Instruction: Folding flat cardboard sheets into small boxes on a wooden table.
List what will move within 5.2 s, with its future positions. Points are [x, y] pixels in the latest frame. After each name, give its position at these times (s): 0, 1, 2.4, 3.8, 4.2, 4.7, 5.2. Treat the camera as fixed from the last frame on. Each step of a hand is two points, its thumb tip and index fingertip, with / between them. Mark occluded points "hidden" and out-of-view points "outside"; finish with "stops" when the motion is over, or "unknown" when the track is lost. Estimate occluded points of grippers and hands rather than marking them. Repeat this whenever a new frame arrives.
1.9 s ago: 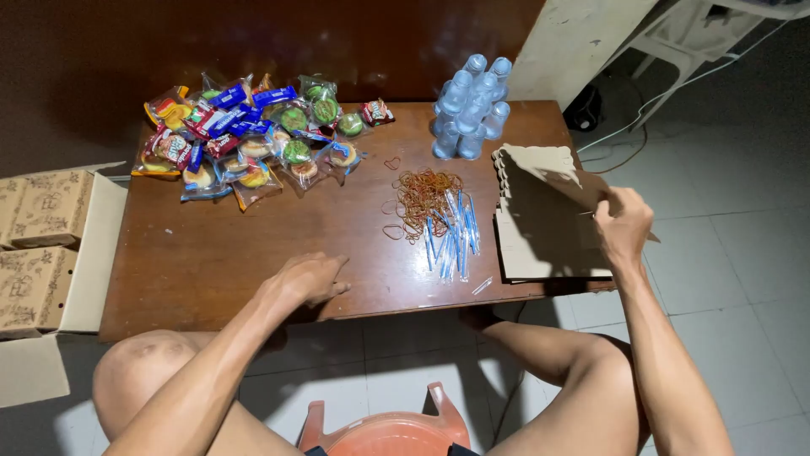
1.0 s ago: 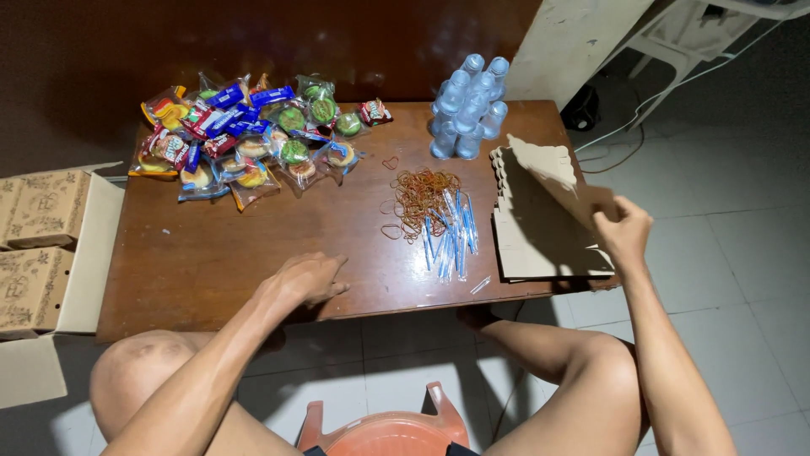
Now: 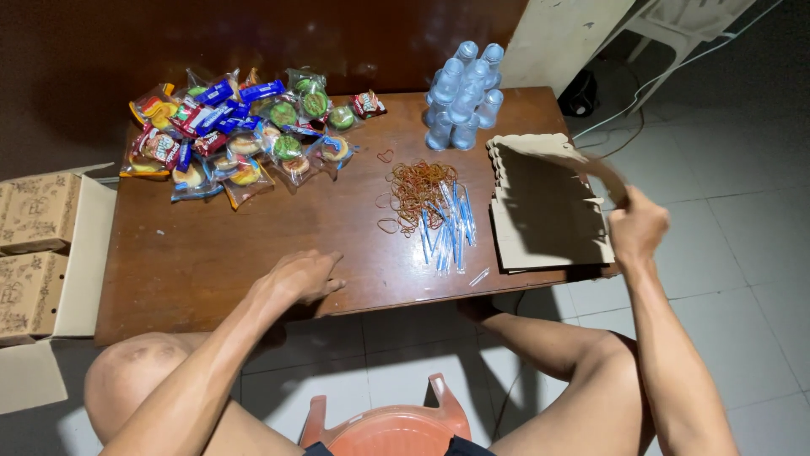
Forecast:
flat cardboard box blank with printed side: [576, 165] [625, 93] [354, 235] [360, 219] stops
left hand: [342, 283]/[332, 264] [367, 280]/[361, 252] [318, 285]/[300, 250] [345, 280]/[346, 267] [345, 281]/[348, 254] [375, 316]/[370, 278] [368, 330]/[371, 280]
right hand: [627, 212]/[615, 195] [662, 176]/[647, 170] [392, 282]/[391, 281] [397, 268]/[395, 263] [395, 263]/[397, 253] [388, 271]/[375, 255] [360, 326]/[370, 275]

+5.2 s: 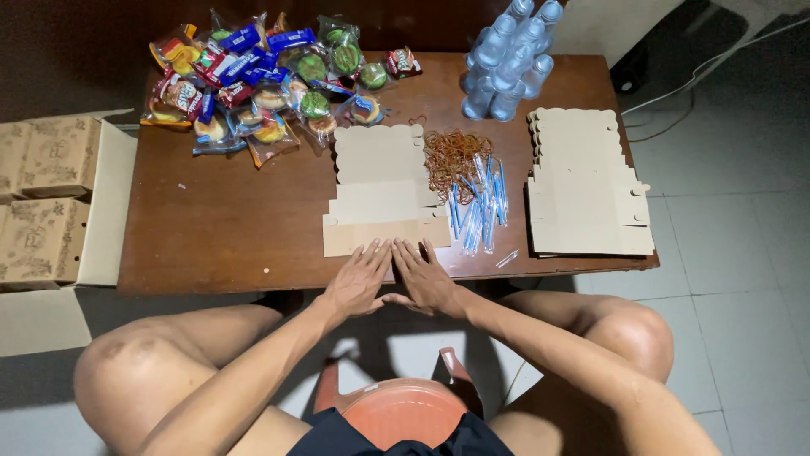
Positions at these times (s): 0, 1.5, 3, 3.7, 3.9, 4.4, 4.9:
flat cardboard box blank with printed side: [383, 194] [383, 191] [385, 201] [390, 214] [388, 214] [389, 223] [385, 251]
left hand: [385, 303]/[392, 253] [370, 258]/[369, 213] [376, 266]/[378, 229] [379, 259]/[379, 228] [375, 261]/[373, 240] [369, 256]/[372, 243] [380, 229]/[378, 204]
right hand: [379, 300]/[392, 248] [407, 248]/[409, 213] [391, 280]/[397, 258] [411, 172]/[411, 141] [404, 155]/[406, 125] [401, 158]/[395, 143] [404, 180]/[401, 180]

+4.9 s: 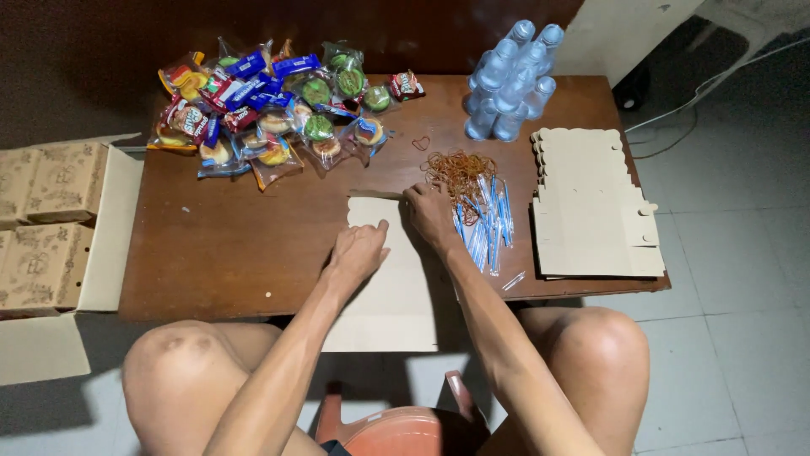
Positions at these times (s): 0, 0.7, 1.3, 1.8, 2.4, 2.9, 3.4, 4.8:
left hand: [385, 251]/[383, 225] [394, 239]/[388, 209] [400, 244]/[388, 210] [376, 244]/[363, 211] [403, 245]/[398, 213] [374, 240]/[364, 209] [379, 225]/[371, 203] [389, 196]/[383, 202]
right hand: [409, 201]/[405, 200] [397, 223]/[394, 204] [401, 229]/[409, 205] [405, 227]/[414, 204] [406, 227]/[414, 204] [405, 225]/[413, 203] [405, 229]/[409, 203] [394, 292]/[388, 259]

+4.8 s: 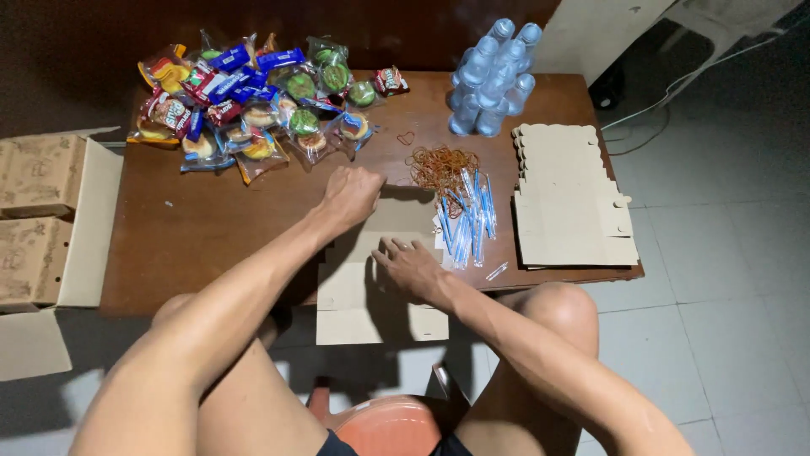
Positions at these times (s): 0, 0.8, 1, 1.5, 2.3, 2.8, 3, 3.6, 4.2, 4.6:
left hand: [373, 191]/[367, 198] [373, 185]/[374, 179] [374, 202]/[377, 185] [372, 240]/[378, 221] [366, 259]/[379, 227] [378, 261]/[382, 227] stops
right hand: [379, 285]/[373, 254] [371, 261]/[373, 221] [373, 264]/[377, 225] [377, 261]/[390, 255] [386, 251]/[395, 248] [384, 260]/[385, 220] [381, 262]/[385, 215] [381, 259]/[386, 211] [389, 256]/[384, 211] [395, 262]/[388, 214]

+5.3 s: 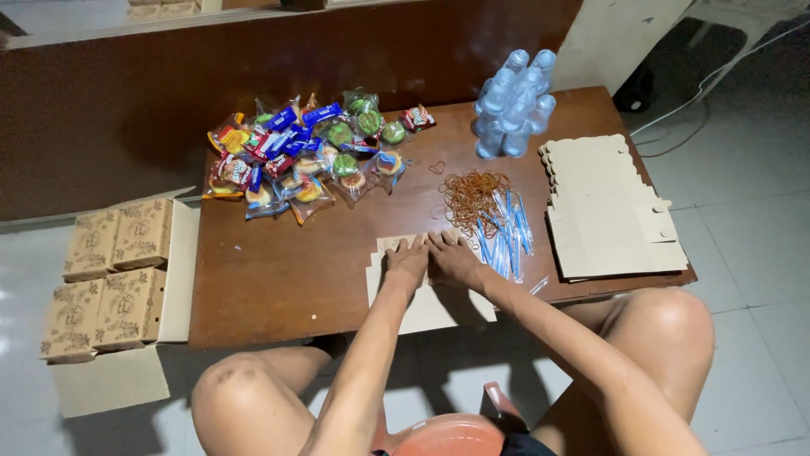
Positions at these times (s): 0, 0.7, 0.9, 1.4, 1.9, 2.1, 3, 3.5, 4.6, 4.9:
left hand: [411, 274]/[424, 249] [416, 257]/[428, 236] [414, 254]/[425, 238] [414, 263]/[426, 243] [419, 283]/[422, 247] [419, 284]/[423, 246] [418, 279]/[411, 267] [416, 287]/[391, 264] [406, 283]/[392, 241] [408, 283]/[391, 242]
right hand: [432, 283]/[424, 239] [430, 280]/[425, 258] [429, 279]/[426, 255] [434, 285]/[424, 243] [427, 277]/[422, 240] [427, 273]/[421, 239] [430, 279]/[423, 240] [429, 283]/[423, 239] [413, 320]/[419, 300] [411, 324]/[413, 291]

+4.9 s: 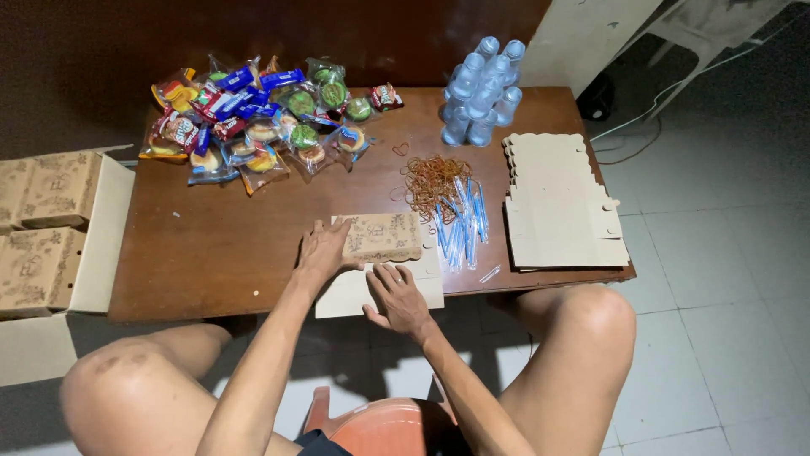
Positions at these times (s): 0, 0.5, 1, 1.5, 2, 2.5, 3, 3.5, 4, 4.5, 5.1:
left hand: [363, 265]/[350, 222] [363, 238]/[374, 228] [358, 220]/[362, 219] [371, 298]/[372, 270] [407, 274]/[390, 242] [407, 266]/[391, 246] [396, 286]/[390, 244] [387, 280]/[394, 239] [395, 289]/[390, 238] [380, 281]/[362, 235] [376, 255]/[352, 229]
right hand: [363, 307]/[367, 273] [356, 313]/[365, 265] [354, 299]/[381, 282] [361, 295]/[376, 259] [363, 296]/[378, 263] [359, 294]/[381, 287] [334, 314]/[350, 322] [397, 264]/[392, 236] [392, 260]/[393, 232] stops

